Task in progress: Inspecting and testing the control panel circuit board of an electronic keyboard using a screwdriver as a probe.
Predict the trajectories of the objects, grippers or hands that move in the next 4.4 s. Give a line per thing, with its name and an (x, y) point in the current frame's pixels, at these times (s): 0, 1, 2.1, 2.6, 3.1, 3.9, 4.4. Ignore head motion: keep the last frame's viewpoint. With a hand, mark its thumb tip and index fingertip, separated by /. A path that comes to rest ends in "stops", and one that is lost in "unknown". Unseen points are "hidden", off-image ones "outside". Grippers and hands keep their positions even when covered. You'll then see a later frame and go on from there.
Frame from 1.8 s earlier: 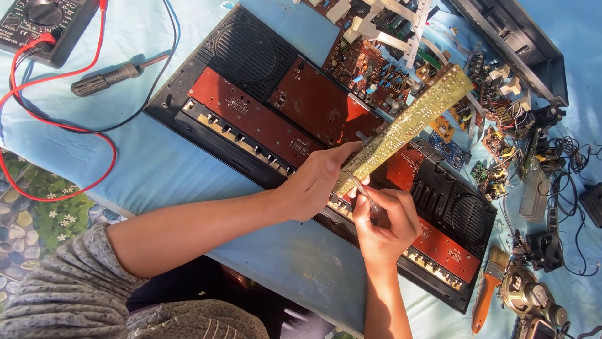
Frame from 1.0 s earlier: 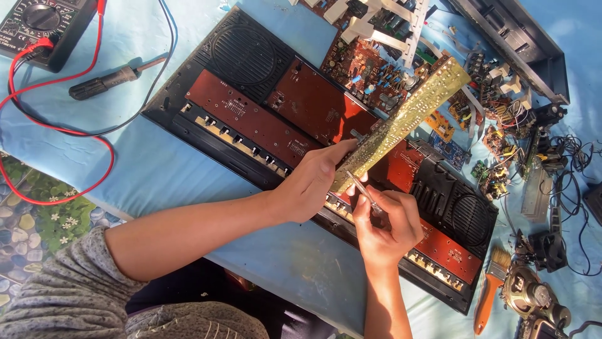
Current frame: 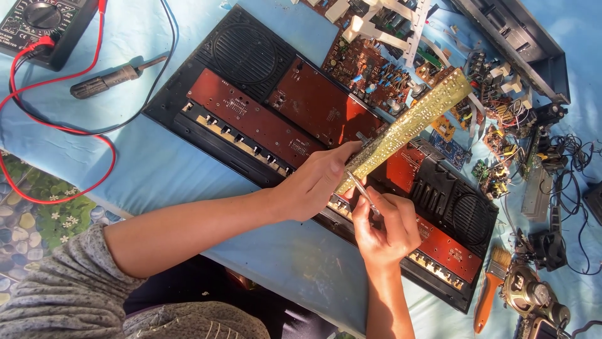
long green circuit board with knobs: (403, 130) (417, 139) (403, 134) (390, 111) (363, 94) (367, 97) (368, 98)
left hand: (332, 156)/(372, 147) (371, 228)/(372, 134) (326, 155)/(371, 151) (340, 169)/(379, 138) (353, 174)/(371, 141) (364, 171)/(367, 142) (371, 176)/(376, 149)
right hand: (364, 195)/(368, 188) (363, 193)/(373, 189) (366, 190)/(362, 188) (361, 196)/(367, 188) (355, 195)/(356, 185) (359, 201)/(360, 188) (360, 209)/(361, 192)

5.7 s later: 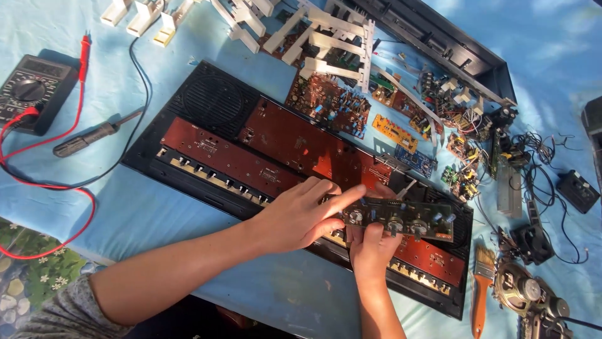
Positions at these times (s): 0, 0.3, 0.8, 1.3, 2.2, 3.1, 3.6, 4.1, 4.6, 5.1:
long green circuit board with knobs: (393, 218) (398, 207) (400, 207) (397, 200) (394, 200) (375, 203) stops
left hand: (341, 224)/(359, 190) (348, 247)/(360, 191) (346, 230)/(355, 195) (336, 213)/(342, 185) (337, 219)/(343, 188) (330, 206)/(340, 189) (329, 209)/(340, 188) (329, 211)/(343, 189) stops
right hand: (369, 219)/(375, 189) (413, 227)/(394, 188) (406, 221)/(393, 203) (363, 210)/(377, 195) (369, 213)/(380, 212) (339, 214)/(363, 181) (342, 215)/(344, 194) (339, 218)/(350, 191) (340, 217)/(349, 188) (340, 218)/(356, 187)

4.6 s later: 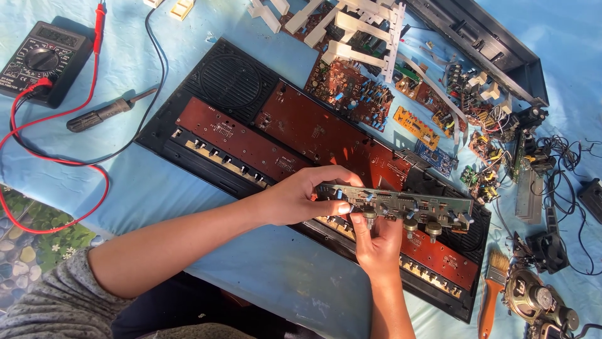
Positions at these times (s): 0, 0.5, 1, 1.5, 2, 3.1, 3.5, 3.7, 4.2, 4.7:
long green circuit board with knobs: (394, 206) (395, 203) (396, 196) (402, 194) (403, 193) (411, 190) (413, 192) (412, 194) (407, 202) (409, 209)
left hand: (348, 205)/(362, 184) (350, 206)/(367, 182) (340, 176)/(361, 176) (352, 196)/(369, 177) (349, 200)/(363, 176) (345, 184)/(349, 138) (339, 171)/(351, 141) (347, 178)/(348, 151) (358, 194)/(360, 166) (349, 187)/(352, 173)
right hand: (356, 209)/(368, 181) (356, 211)/(376, 180) (387, 212)/(374, 204) (388, 208)/(376, 214) (387, 210)/(370, 216) (400, 205)/(388, 218) (401, 206)/(392, 215) (396, 208)/(384, 220) (380, 216)/(365, 238) (363, 220)/(362, 239)

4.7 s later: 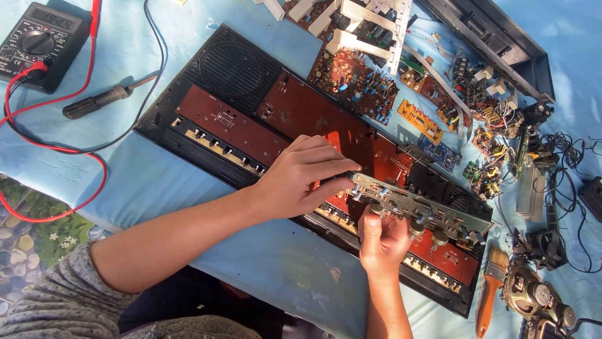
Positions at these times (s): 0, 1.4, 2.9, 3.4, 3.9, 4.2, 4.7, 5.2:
long green circuit board with knobs: (414, 207) (389, 180) (392, 164) (382, 163) (376, 173) (367, 166) stops
thin metal screwdriver: hidden hidden hidden (460, 214) (434, 215) (418, 219) (419, 218) (426, 218)
left hand: (354, 183)/(358, 169) (345, 187)/(357, 154) (344, 176)/(350, 143) (341, 177)/(345, 139) (335, 182)/(343, 147) (330, 175)/(338, 139) (330, 180)/(339, 145) (328, 178)/(342, 143)
right hand: (365, 216)/(364, 236) (386, 210)/(373, 192) (406, 197)/(404, 195) (449, 218)/(457, 211) (429, 205)/(445, 201) (422, 192)/(422, 191) (419, 192)/(417, 198) (421, 198)/(444, 196)

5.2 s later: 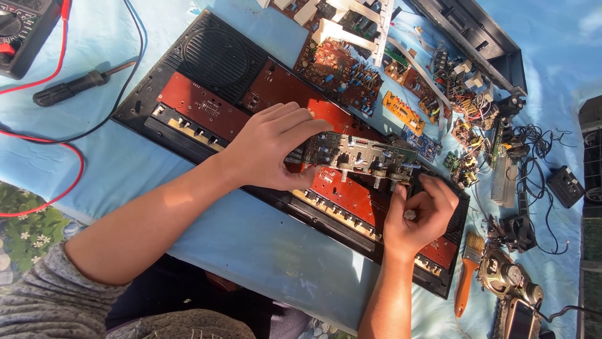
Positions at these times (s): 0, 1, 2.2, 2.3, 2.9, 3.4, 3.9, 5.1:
long green circuit board with knobs: (357, 156) (366, 177) (374, 177) (373, 177) (373, 172) (373, 173) (366, 176) (375, 175)
thin metal screwdriver: (410, 203) (441, 235) (441, 232) (441, 232) (443, 233) (443, 233) (444, 237) (438, 231)
left hand: (317, 165)/(331, 130) (324, 181)/(335, 146) (327, 181)/(343, 152) (327, 184)/(342, 149) (327, 179)/(340, 146) (324, 174)/(338, 141) (321, 179)/(338, 143) (326, 176)/(341, 146)
right hand: (405, 185)/(427, 182) (427, 208)/(434, 173) (426, 203)/(418, 205) (426, 202)/(416, 205) (421, 202)/(418, 191) (422, 212)/(451, 170) (419, 216)/(436, 176) (423, 212)/(432, 179)

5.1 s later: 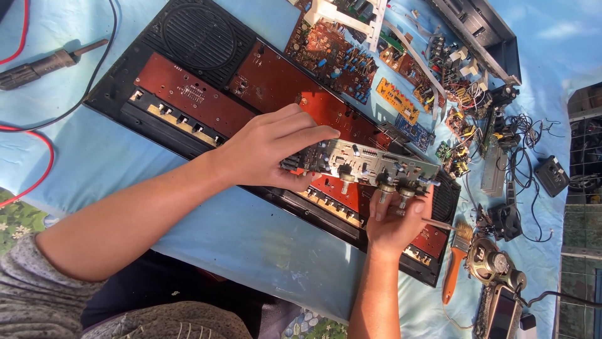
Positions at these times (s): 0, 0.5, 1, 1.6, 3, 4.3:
long green circuit board with knobs: (369, 166) (380, 174) (385, 175) (382, 171) (382, 177) (383, 192)
thin metal screwdriver: (431, 222) (409, 227) (409, 231) (404, 226) (396, 227) (403, 231)
left hand: (320, 168)/(335, 136) (322, 174)/(342, 145) (322, 174)/(343, 147) (326, 177)/(343, 140) (324, 175)/(344, 145) (329, 187)/(348, 143)
right hand: (416, 203)/(426, 169) (369, 192)/(373, 193) (377, 196)/(377, 191) (373, 190)/(373, 178) (365, 185)/(362, 202) (369, 211)/(389, 176)

